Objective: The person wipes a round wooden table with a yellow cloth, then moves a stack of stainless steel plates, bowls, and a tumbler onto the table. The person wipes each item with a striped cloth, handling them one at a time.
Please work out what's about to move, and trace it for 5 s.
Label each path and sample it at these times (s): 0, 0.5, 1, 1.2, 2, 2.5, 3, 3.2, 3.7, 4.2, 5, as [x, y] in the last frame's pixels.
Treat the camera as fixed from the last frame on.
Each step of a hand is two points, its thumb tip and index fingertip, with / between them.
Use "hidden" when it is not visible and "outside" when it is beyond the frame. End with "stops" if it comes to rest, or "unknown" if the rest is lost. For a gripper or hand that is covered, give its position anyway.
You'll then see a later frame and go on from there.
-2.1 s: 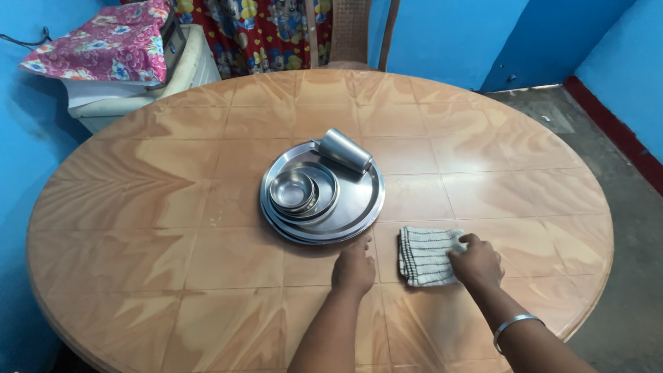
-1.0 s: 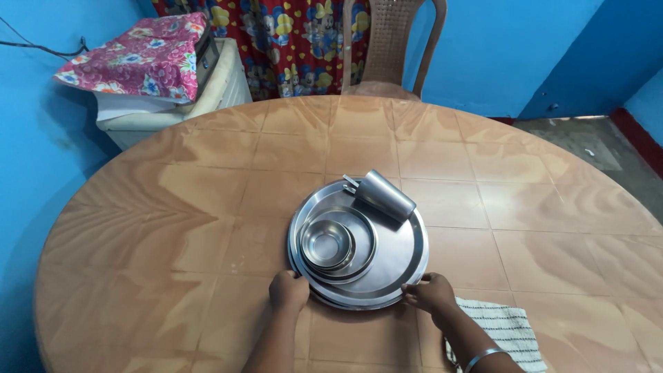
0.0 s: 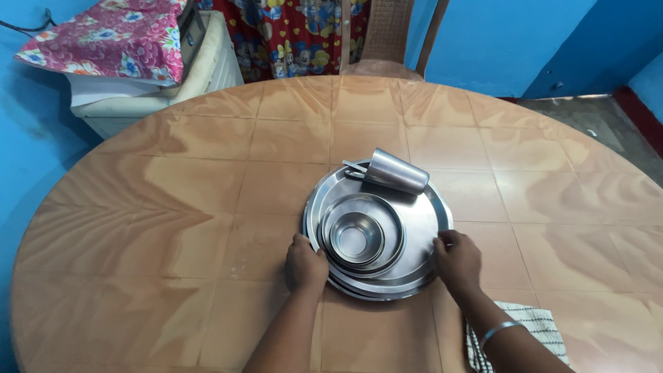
large steel plate: [379, 228] [382, 232] [382, 232] [382, 232] [382, 232] [382, 232] [382, 232] [382, 232] [382, 232] [389, 229] [393, 238]
stack of steel bowls and small plates: [358, 236] [367, 239] [488, 247] [516, 255] [510, 259] stops
stacked steel tumblers with spoons: [397, 173] [397, 173] [397, 173] [397, 173] [397, 173] [386, 178] [434, 155] [476, 157] [502, 177] stops
left hand: [320, 250]/[307, 242] [327, 244]/[324, 237] [452, 243]/[440, 240] [488, 247]/[476, 246] [398, 191]/[377, 192] [361, 166]/[353, 175] [418, 141]/[397, 134] [463, 149]/[439, 139] [473, 173]/[445, 164] [351, 257]/[317, 236] [345, 287]/[312, 258]
right hand: [434, 240]/[442, 234] [407, 248]/[416, 235] [527, 263]/[531, 252] [552, 272]/[557, 258] [473, 196]/[476, 182] [393, 190]/[395, 151] [434, 172]/[451, 135] [470, 171]/[490, 139] [488, 206]/[515, 175] [465, 229]/[471, 223] [463, 276]/[473, 264]

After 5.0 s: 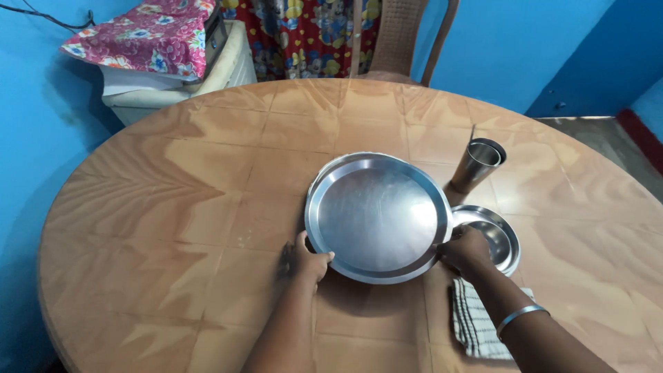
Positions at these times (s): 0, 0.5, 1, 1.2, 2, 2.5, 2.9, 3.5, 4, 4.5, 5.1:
striped cloth: [487, 321] [487, 321] [487, 321] [487, 321] [509, 312] [517, 318] outside outside [424, 371] [403, 332] [401, 333]
large steel plate: [378, 218] [374, 309] outside outside outside outside outside outside outside outside outside
left hand: [333, 256]/[306, 231] [312, 356]/[281, 314] outside outside/[278, 358] outside/[296, 352] outside/[297, 351] outside/[293, 348] outside/[290, 346] outside/[290, 345] outside/[292, 344] outside/[294, 351]
right hand: [438, 249]/[448, 241] [439, 365]/[454, 347] outside outside [484, 325]/[505, 314] [502, 349]/[521, 335] outside/[457, 359] outside outside/[401, 360] [376, 352]/[383, 321] [377, 356]/[383, 326]

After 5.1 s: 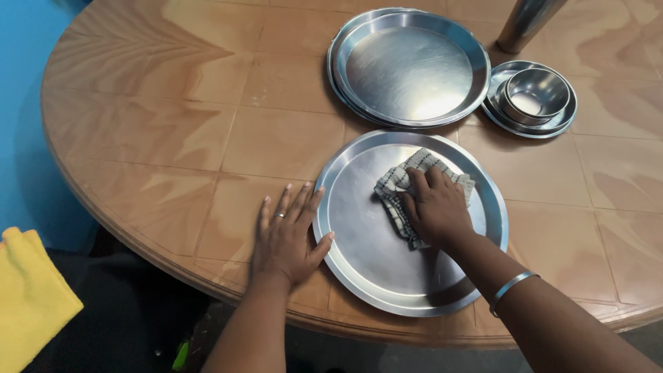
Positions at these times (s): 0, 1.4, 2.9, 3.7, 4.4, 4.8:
striped cloth: [423, 195] [388, 196] [385, 212] [388, 217] [375, 233] [441, 236]
large steel plate: [411, 222] [408, 251] [407, 247] [407, 255] [406, 253] [405, 259]
left hand: [331, 235]/[319, 186] [331, 249]/[318, 206] [313, 214]/[314, 188] [318, 214]/[317, 186] [320, 214]/[320, 187] [322, 223]/[314, 195]
right hand: [403, 198]/[410, 171] [377, 184]/[381, 161] [363, 198]/[374, 170] [360, 208]/[372, 176] [358, 226]/[363, 193] [420, 221]/[432, 189]

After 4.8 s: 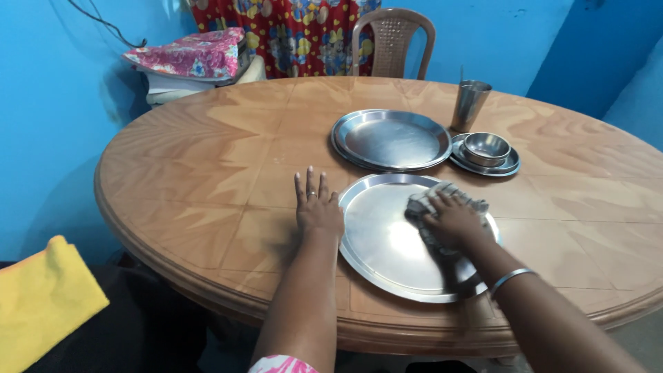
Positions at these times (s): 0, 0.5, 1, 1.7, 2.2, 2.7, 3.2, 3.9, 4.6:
striped cloth: [443, 216] [457, 221] [393, 233] [382, 212] [439, 195] [415, 197] [446, 231] [452, 209] [439, 244]
left hand: [341, 207]/[333, 188] [342, 214]/[334, 193] [339, 214]/[336, 199] [363, 193]/[339, 185] [380, 194]/[353, 169] [379, 202]/[354, 173] [378, 195]/[353, 173] [350, 202]/[352, 174] [363, 217]/[334, 200]
right hand: [424, 216]/[429, 192] [435, 233]/[433, 211] [376, 245]/[375, 218] [361, 222]/[364, 198] [418, 195]/[425, 178] [398, 201]/[402, 179] [428, 235]/[431, 207] [438, 212]/[442, 190] [417, 244]/[424, 215]

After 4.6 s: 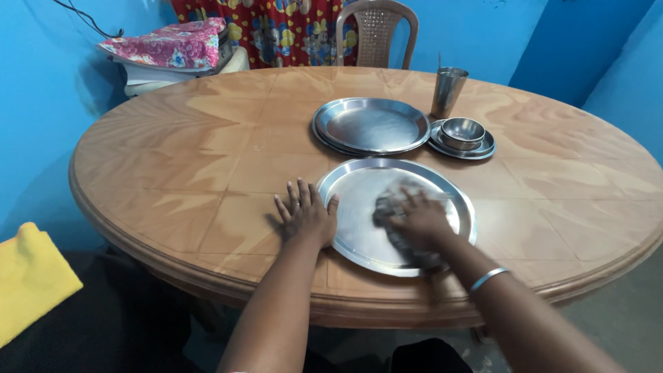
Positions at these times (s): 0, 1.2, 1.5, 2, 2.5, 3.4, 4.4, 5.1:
striped cloth: [409, 221] [450, 231] [373, 228] [431, 208] [395, 191] [428, 171] [448, 80] [469, 95]
large steel plate: [395, 216] [396, 224] [398, 222] [393, 219] [398, 213] [393, 209] [399, 148] [414, 148]
left hand: [335, 196]/[308, 182] [322, 219]/[307, 198] [332, 214]/[312, 194] [324, 217]/[305, 193] [320, 203]/[311, 186] [320, 187]/[316, 174] [359, 99]/[351, 74] [384, 71]/[364, 66]
right hand: [388, 221]/[395, 194] [448, 254]/[433, 229] [367, 253]/[360, 235] [411, 199]/[413, 196] [382, 213]/[377, 193] [409, 182]/[410, 165] [448, 68]/[458, 42] [495, 49]/[488, 57]

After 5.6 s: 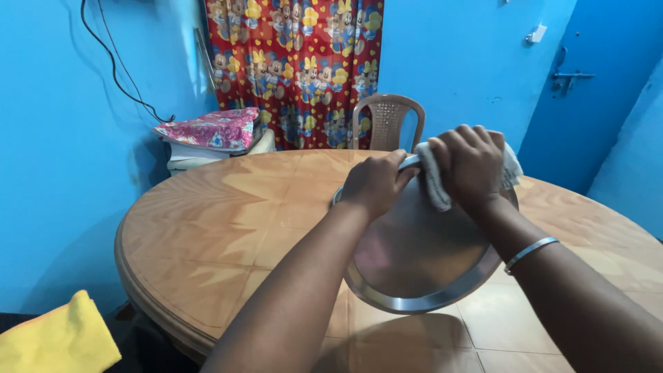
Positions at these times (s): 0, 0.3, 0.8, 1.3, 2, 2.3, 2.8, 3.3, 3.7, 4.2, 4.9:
striped cloth: [456, 168] [473, 184] [460, 166] [475, 215] [465, 220] [457, 173] [470, 175] [452, 163] [458, 213] [416, 159] [415, 172]
large steel plate: [425, 232] [422, 235] [430, 233] [412, 219] [404, 220] [410, 221] [417, 216] [416, 219] [396, 224] [416, 173] [452, 149]
left hand: [416, 172]/[402, 166] [402, 175]/[389, 166] [423, 171]/[409, 165] [385, 170]/[372, 168] [389, 163]/[377, 157] [399, 168]/[389, 162] [393, 173]/[378, 179] [398, 173]/[393, 169] [370, 171]/[364, 174] [352, 134]/[353, 156] [339, 113]/[357, 124]
right hand: [442, 144]/[447, 150] [495, 153]/[486, 161] [458, 142]/[459, 144] [510, 190]/[490, 202] [500, 194]/[477, 205] [468, 145]/[469, 145] [496, 151]/[487, 156] [450, 141]/[452, 144] [481, 178]/[463, 191] [386, 172]/[394, 142] [378, 185]/[370, 148]

